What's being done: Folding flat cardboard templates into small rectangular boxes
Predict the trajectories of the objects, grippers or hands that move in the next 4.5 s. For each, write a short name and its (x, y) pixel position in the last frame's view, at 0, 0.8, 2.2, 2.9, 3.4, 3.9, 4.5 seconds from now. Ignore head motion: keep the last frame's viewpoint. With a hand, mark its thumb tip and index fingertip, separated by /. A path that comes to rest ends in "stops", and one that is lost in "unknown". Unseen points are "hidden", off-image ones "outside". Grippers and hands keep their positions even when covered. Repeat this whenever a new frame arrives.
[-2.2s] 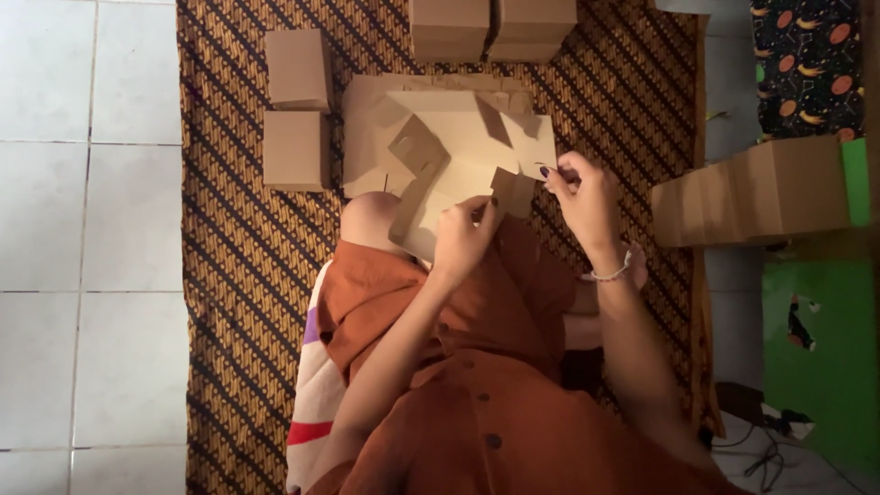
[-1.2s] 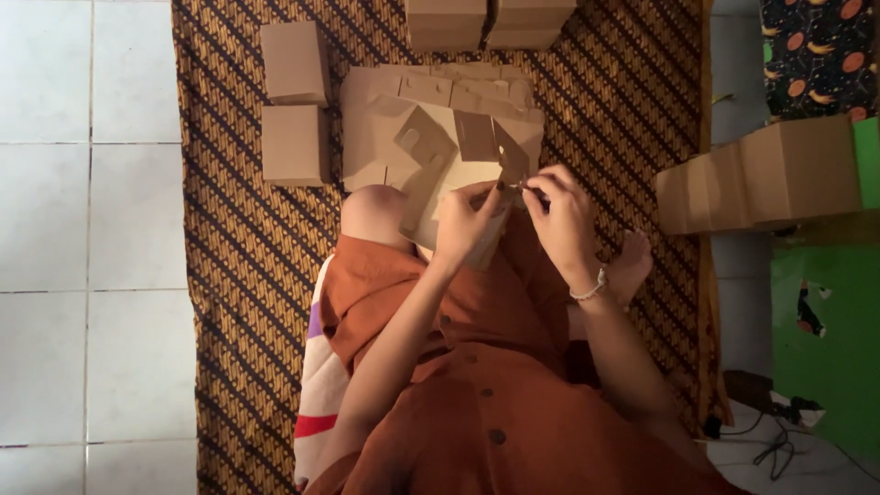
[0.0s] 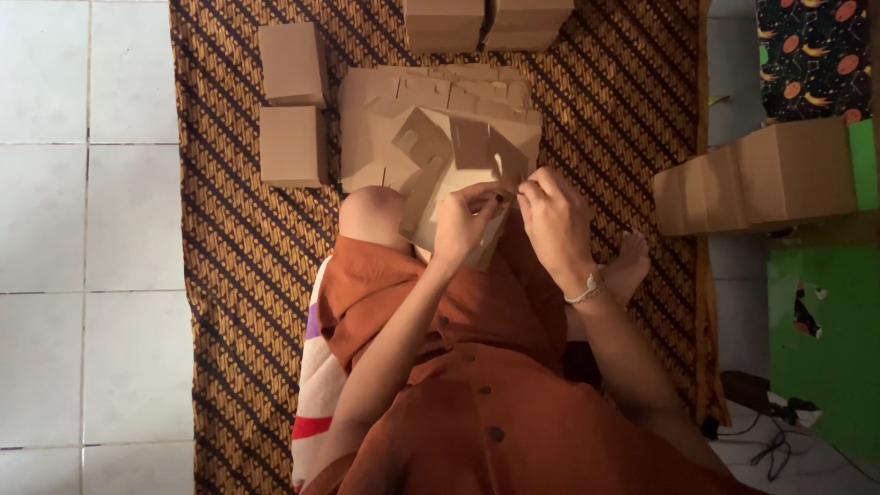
brown cardboard box with scalloped lid: (459, 168) (457, 160) (450, 161) (463, 190) (464, 192) (465, 187) (461, 179)
left hand: (497, 201)/(501, 187) (498, 199)/(502, 183) (506, 191)/(500, 196) (442, 142)/(451, 135) (434, 150)/(433, 146) (448, 184)/(450, 171) (469, 189)/(466, 180)
right hand: (518, 192)/(525, 193) (517, 201)/(518, 198) (481, 178)/(494, 156) (506, 169)/(502, 162) (503, 176)/(496, 171) (499, 175)/(498, 171) (496, 175)/(499, 177)

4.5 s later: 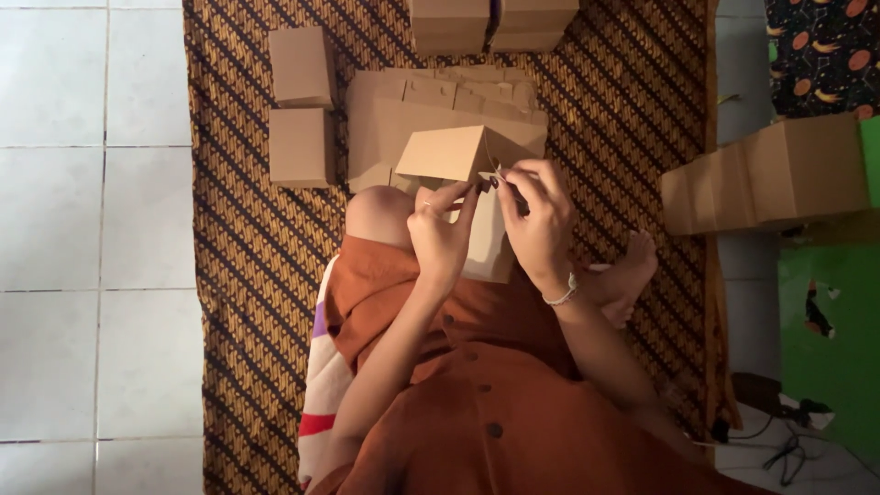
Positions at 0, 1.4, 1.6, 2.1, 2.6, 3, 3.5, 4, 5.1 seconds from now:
brown cardboard box with scalloped lid: (465, 182) (465, 180) (464, 180) (460, 179) (444, 178) (444, 171) (447, 148) (457, 167) (461, 193)
left hand: (472, 191)/(469, 182) (478, 194)/(482, 186) (475, 191)/(475, 179) (470, 190)/(469, 177) (475, 198)/(477, 177) (467, 190)/(461, 170) (494, 211)/(496, 211) (495, 206)/(507, 180) (479, 177)/(478, 184)
right hand: (499, 178)/(503, 179) (499, 181)/(500, 179) (497, 182)/(498, 177) (496, 180)/(495, 180) (485, 184)/(486, 185) (482, 202)/(469, 186) (510, 169)/(565, 118) (507, 185)/(570, 128) (532, 197)/(501, 194)

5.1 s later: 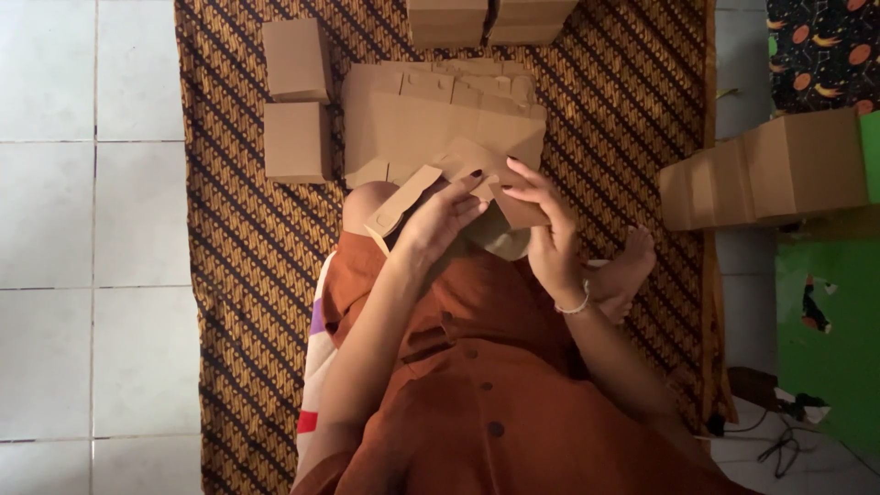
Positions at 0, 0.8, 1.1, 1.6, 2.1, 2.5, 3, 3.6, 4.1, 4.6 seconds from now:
brown cardboard box with scalloped lid: (461, 190) (465, 192) (464, 182) (465, 180) (465, 177) (462, 168) stops
left hand: (479, 173)/(478, 181) (475, 174)/(478, 181) (491, 178)/(485, 184) (505, 192)/(504, 184) (508, 203)/(494, 178) (517, 206)/(503, 187) (491, 197)/(484, 181) (487, 194)/(487, 179) (482, 187)/(481, 174) (479, 187)/(478, 174)
right hand: (532, 193)/(501, 191) (546, 197)/(512, 211) (518, 208)/(508, 202) (500, 215)/(511, 180) (513, 194)/(521, 190) (513, 179)/(521, 179) (513, 174)/(518, 177) (509, 169)/(514, 174) (504, 175)/(507, 175) (504, 176)/(507, 177)

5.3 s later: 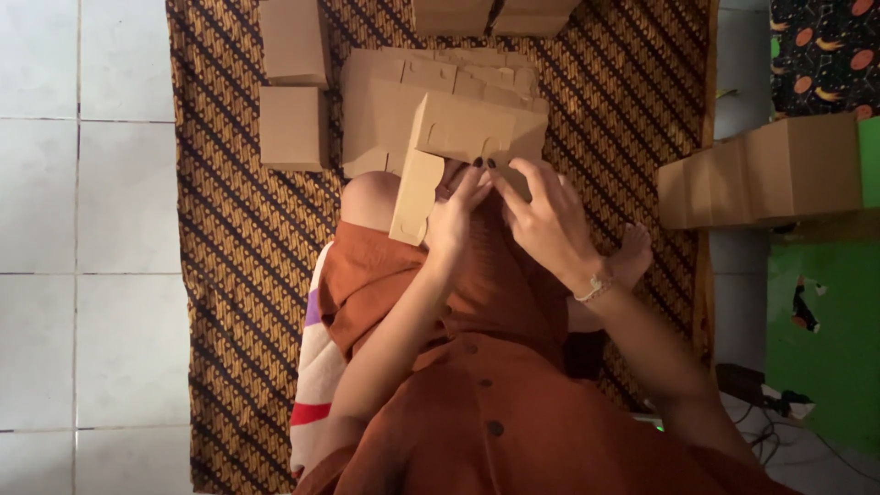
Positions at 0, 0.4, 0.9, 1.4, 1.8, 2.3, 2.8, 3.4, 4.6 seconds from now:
brown cardboard box with scalloped lid: (454, 151) (447, 135) (466, 91) (529, 89) (511, 93) (493, 101) (487, 99) (461, 110) (464, 132)
left hand: (475, 167)/(469, 160) (496, 167)/(482, 172) (487, 176)/(492, 161) (449, 203)/(420, 161) (384, 160)/(451, 157) (415, 156)/(441, 134) (416, 159)/(441, 137) (434, 147)/(433, 128) (390, 166)/(395, 136)
right hand: (509, 190)/(501, 181) (530, 182)/(514, 160) (483, 166)/(506, 131) (605, 98)/(646, 59) (579, 109)/(627, 66) (553, 156)/(593, 71) (549, 150)/(596, 72) (515, 179)/(524, 95) (496, 182)/(494, 153)

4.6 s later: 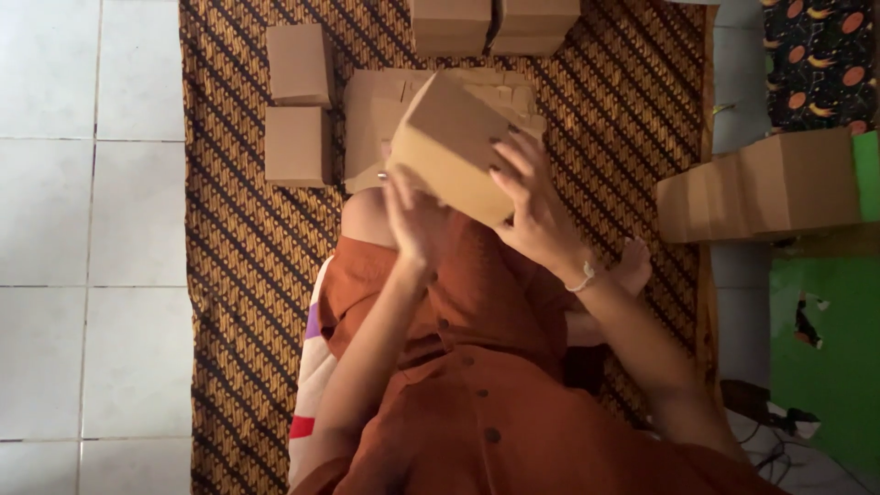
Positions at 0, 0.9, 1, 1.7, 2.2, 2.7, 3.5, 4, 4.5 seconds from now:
brown cardboard box with scalloped lid: (457, 148) (417, 155) (417, 155) (292, 133) (278, 127) stops
flat die-cut cardboard template: (371, 135) (371, 135) (371, 135) (371, 135) (371, 135) (371, 135) (371, 135) (444, 145) (443, 129)
left hand: (389, 182)/(395, 153) (388, 185)/(338, 158) (398, 192)/(340, 165) (387, 219)/(350, 196) (390, 217)/(354, 190) (389, 215)/(354, 190) (383, 221)/(349, 194) stops
right hand: (493, 196)/(488, 167) (477, 193)/(515, 147) (455, 172)/(497, 143) (308, 140)/(339, 103) (295, 129)/(318, 97) (301, 133)/(319, 102) (498, 133)/(522, 114) (524, 165)/(543, 163) (531, 124)/(534, 122)

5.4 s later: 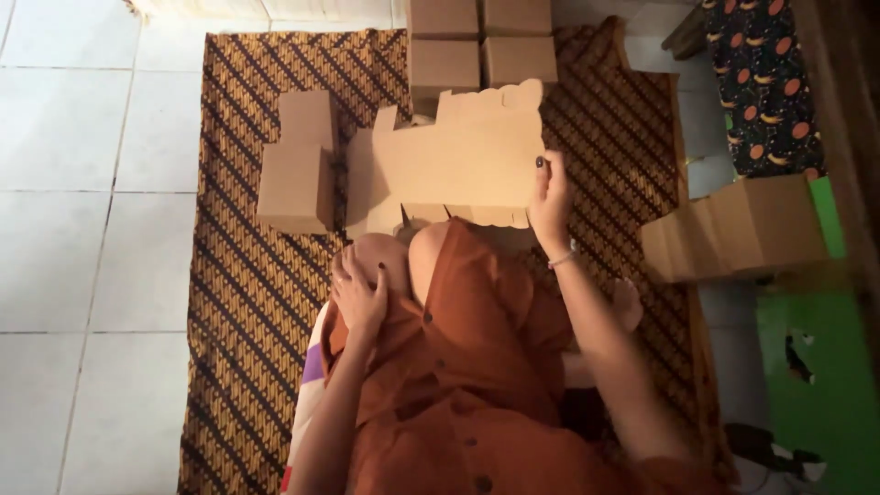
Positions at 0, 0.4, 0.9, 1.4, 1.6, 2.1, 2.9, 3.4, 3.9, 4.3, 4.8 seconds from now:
flat die-cut cardboard template: (447, 162) (466, 159) (435, 123) (483, 48) (565, 2) outside (495, 204) (527, 187) (550, 184) (512, 182) (533, 153)
left hand: (383, 267)/(352, 243) (421, 238)/(413, 219) (462, 218)/(453, 195) (453, 221)/(448, 196) (434, 223)/(432, 191) (442, 200)/(430, 174) (464, 212)/(461, 176) (477, 232)/(479, 240) (485, 264)/(467, 254) (481, 207)/(494, 200) (505, 194)/(509, 186)
right hand: (542, 160)/(535, 161) (514, 148)/(524, 135) (480, 104)/(478, 93) (560, 72)/(559, 45) (654, 74)/(664, 56) (688, 136)/(703, 122) (476, 266)/(481, 247) (510, 226)/(504, 221) (547, 220)/(546, 211) (534, 230)/(534, 219) (556, 183)/(565, 190)

